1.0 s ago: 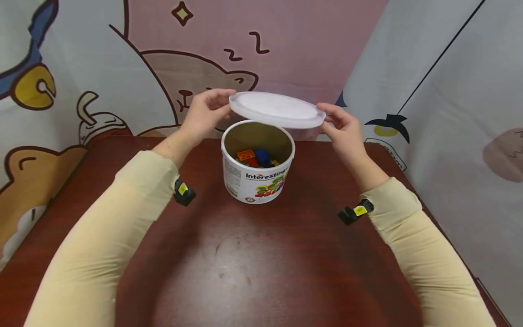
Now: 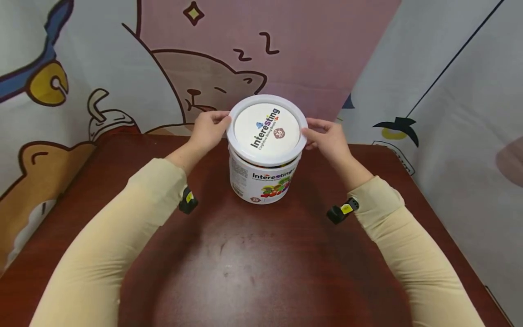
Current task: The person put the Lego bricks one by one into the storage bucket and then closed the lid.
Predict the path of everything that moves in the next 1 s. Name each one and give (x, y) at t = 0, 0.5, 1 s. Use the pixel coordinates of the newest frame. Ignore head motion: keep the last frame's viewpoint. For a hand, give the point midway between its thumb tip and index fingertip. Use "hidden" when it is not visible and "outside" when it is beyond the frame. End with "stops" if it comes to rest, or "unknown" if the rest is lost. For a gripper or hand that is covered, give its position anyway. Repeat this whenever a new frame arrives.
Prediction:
round white bucket lid: (266, 129) (265, 140) hidden
left hand: (236, 114) (238, 126) unknown
right hand: (310, 124) (304, 139) unknown

